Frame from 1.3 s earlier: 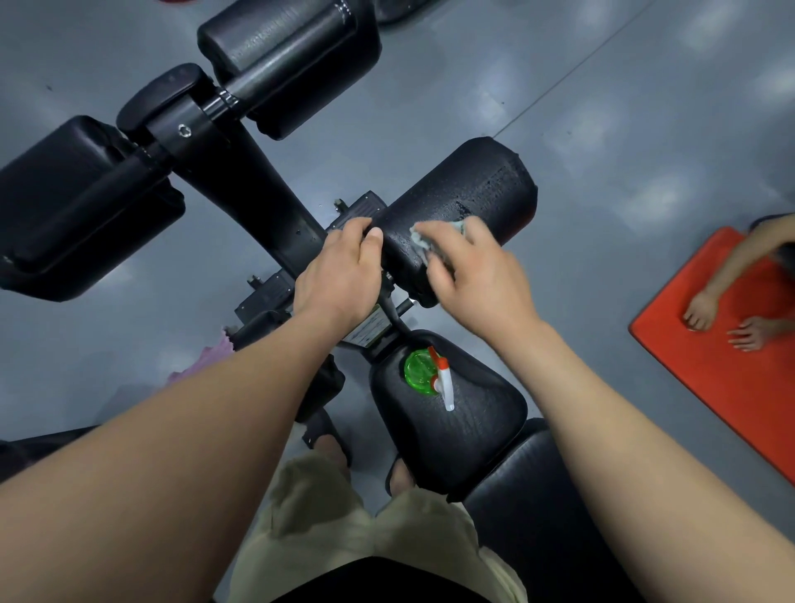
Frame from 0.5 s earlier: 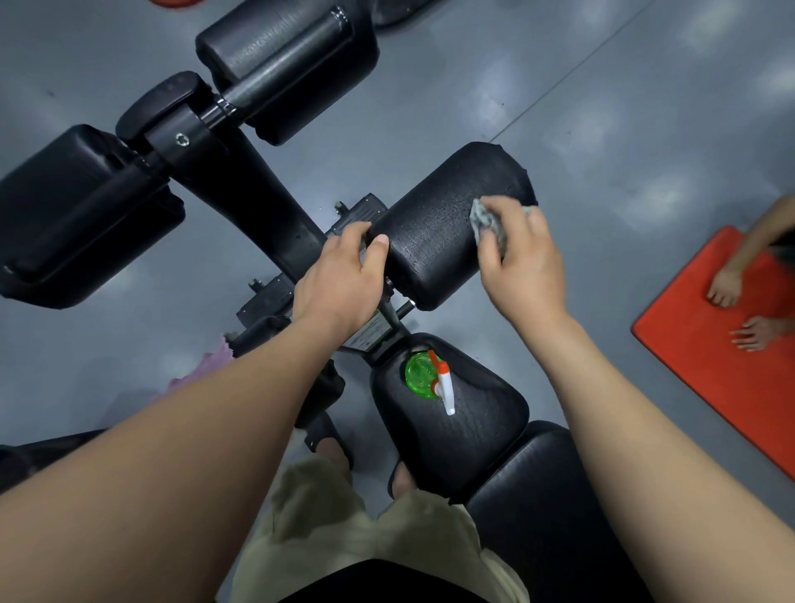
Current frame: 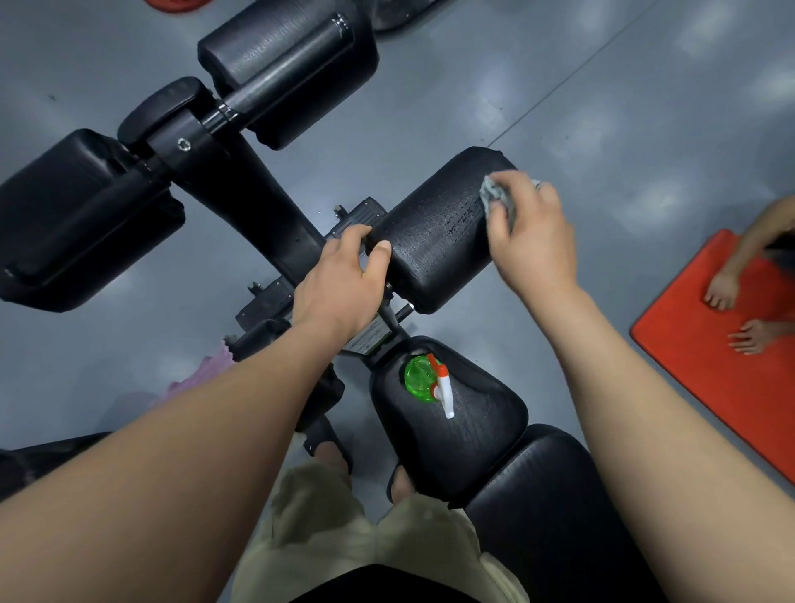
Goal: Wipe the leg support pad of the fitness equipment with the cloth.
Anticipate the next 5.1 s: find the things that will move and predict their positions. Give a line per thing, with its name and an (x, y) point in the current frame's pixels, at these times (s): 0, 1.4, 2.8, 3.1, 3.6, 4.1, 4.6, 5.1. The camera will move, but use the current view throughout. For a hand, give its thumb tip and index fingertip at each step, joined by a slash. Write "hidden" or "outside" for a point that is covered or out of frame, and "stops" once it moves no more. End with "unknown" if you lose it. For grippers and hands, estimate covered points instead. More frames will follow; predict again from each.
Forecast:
grey-green cloth: (496, 193) (528, 178) (478, 238) (431, 268) (449, 248) (446, 239) (455, 243) (438, 256)
left hand: (379, 239)/(369, 230) (379, 236)/(368, 222) (378, 236)/(367, 224) (378, 237)/(368, 224) (377, 237)/(367, 225) (371, 238)/(370, 227) (378, 253)/(374, 231) (389, 265)/(377, 230)
right hand: (498, 205)/(493, 180) (532, 175)/(532, 161) (477, 234)/(484, 206) (430, 278)/(431, 247) (451, 250)/(453, 222) (445, 244)/(448, 216) (453, 254)/(456, 229) (441, 265)/(439, 237)

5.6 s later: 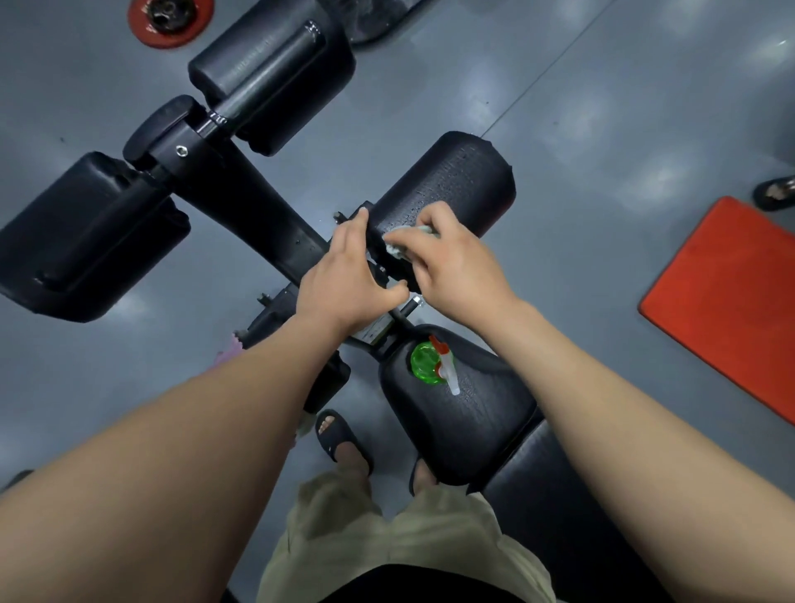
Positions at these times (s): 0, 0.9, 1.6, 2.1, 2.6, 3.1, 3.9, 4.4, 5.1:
grey-green cloth: (400, 245) (452, 194) (439, 233) (500, 173) (506, 157) (496, 150) (411, 242) (464, 238) (430, 212)
left hand: (403, 283)/(363, 207) (407, 268)/(364, 209) (407, 252)/(363, 207) (407, 249)/(365, 206) (407, 252)/(363, 205) (406, 252)/(361, 205) (384, 245)/(361, 207) (382, 249)/(356, 205) (380, 255)/(361, 207)
right hand: (418, 253)/(392, 236) (464, 202)/(455, 178) (451, 243)/(441, 219) (507, 186)/(500, 160) (514, 169)/(504, 144) (505, 158)/(499, 136) (422, 248)/(413, 221) (466, 248)/(459, 226) (437, 211)/(432, 194)

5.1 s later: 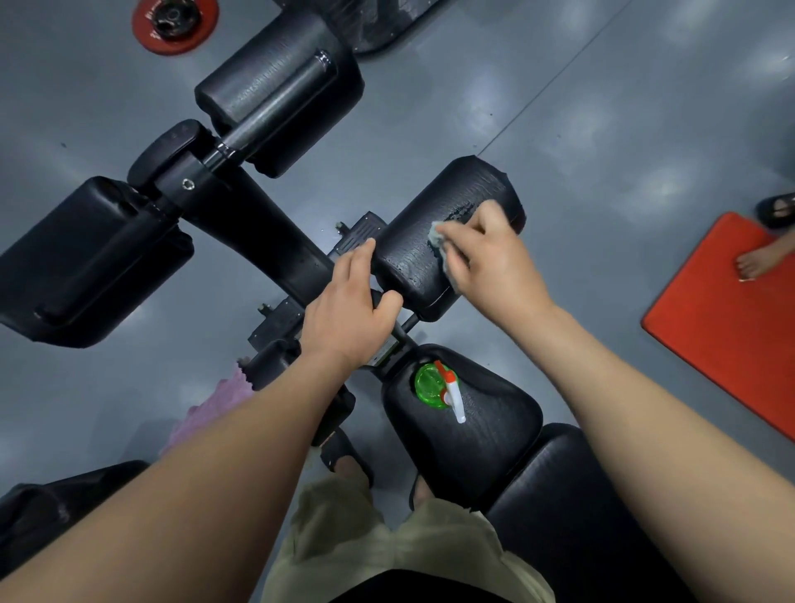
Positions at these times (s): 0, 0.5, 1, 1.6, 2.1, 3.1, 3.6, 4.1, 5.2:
grey-green cloth: (439, 240) (423, 212) (420, 243) (438, 321) (462, 380) (449, 434) stops
purple cloth: (214, 404) (214, 404) (214, 404) (214, 404) (214, 404) (214, 404) (275, 397) (308, 359) (502, 230)
left hand: (388, 287)/(369, 237) (385, 289)/(369, 238) (380, 289)/(367, 241) (379, 319)/(379, 289) (454, 423)/(460, 402) (410, 413)/(418, 411) (230, 460)/(200, 441) (252, 394)/(258, 405) (392, 285)/(373, 243)
right hand: (447, 244)/(442, 226) (433, 212)/(428, 209) (427, 249)/(423, 241) (454, 324)/(451, 327) (485, 387)/(481, 395) (470, 388)/(461, 384) (312, 419)/(292, 396) (310, 397)/(327, 403) (553, 232)/(532, 205)

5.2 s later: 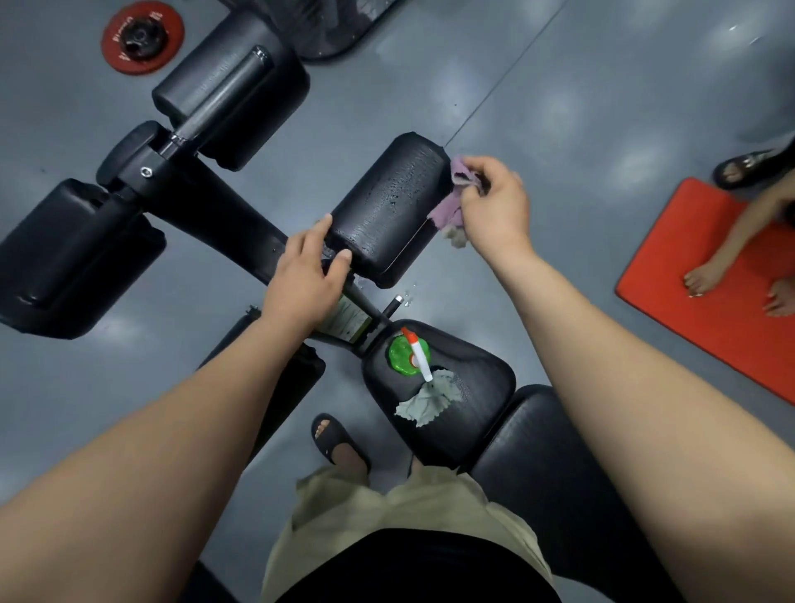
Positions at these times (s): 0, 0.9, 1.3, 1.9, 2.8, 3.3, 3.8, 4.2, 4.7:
purple cloth: (453, 201) (432, 196) (435, 185) (407, 201) (374, 240) (364, 246) (360, 246) (347, 237) (399, 186)
right hand: (479, 188)/(459, 166) (442, 195)/(431, 199) (450, 179)/(435, 180) (426, 201)/(409, 205) (390, 251)/(380, 258) (370, 245)/(377, 255) (365, 250)/(367, 258) (352, 240)/(353, 244) (413, 186)/(406, 194)

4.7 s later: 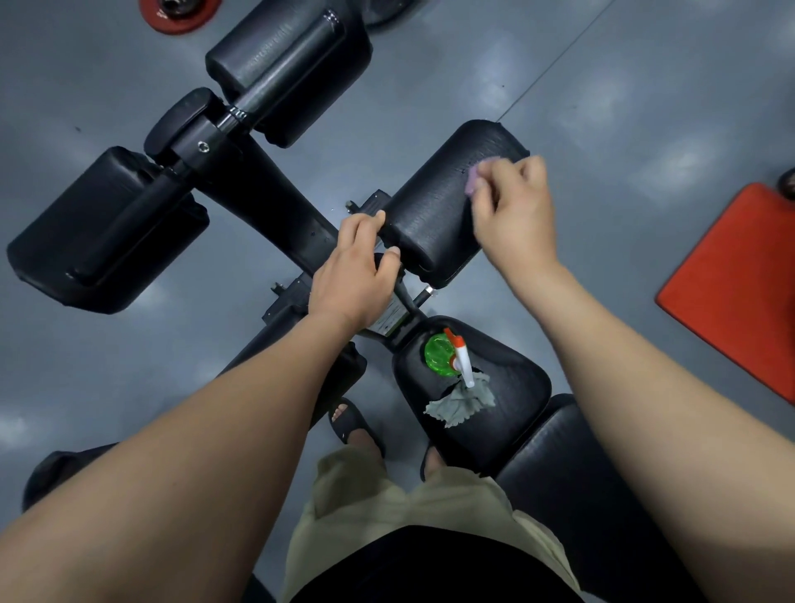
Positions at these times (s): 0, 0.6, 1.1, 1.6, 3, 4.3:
purple cloth: (475, 180) (495, 180) (507, 165) (473, 154) (487, 129) (415, 235)
right hand: (486, 181)/(477, 189) (506, 175)/(492, 179) (530, 154)/(511, 164) (483, 155)/(470, 160) (498, 131)/(484, 128) (430, 245)/(419, 226)

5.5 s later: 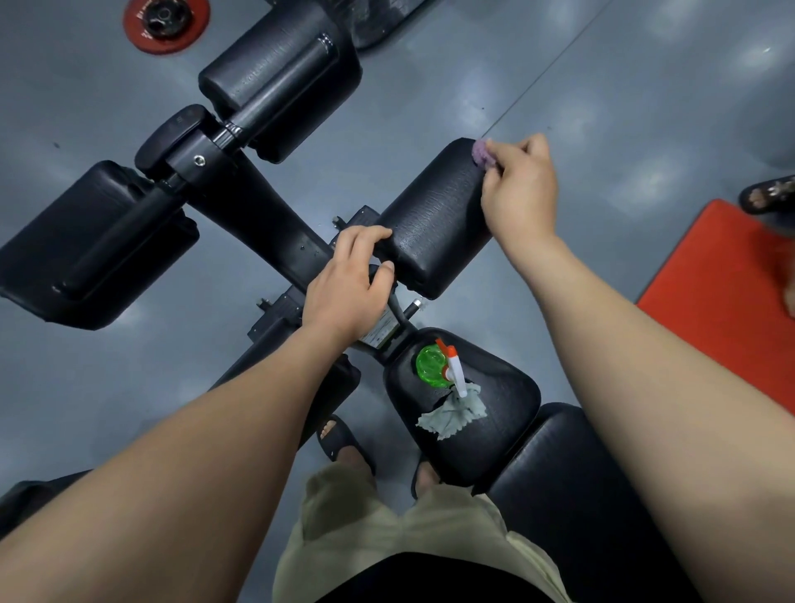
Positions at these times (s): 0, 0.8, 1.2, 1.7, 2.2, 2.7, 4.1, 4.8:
purple cloth: (482, 154) (472, 145) (484, 145) (431, 211) (402, 243) (418, 239) (498, 144) (453, 203)
black cylindrical leg support pad: (439, 218) (438, 217) (439, 216) (448, 210) (450, 202) (450, 208) (444, 217) (444, 213)
right hand: (492, 162)/(476, 157) (484, 151)/(462, 146) (498, 154)/(479, 153) (451, 215)/(436, 201) (425, 247)/(402, 234) (434, 242)/(416, 228) (513, 156)/(489, 144) (467, 215)/(455, 201)

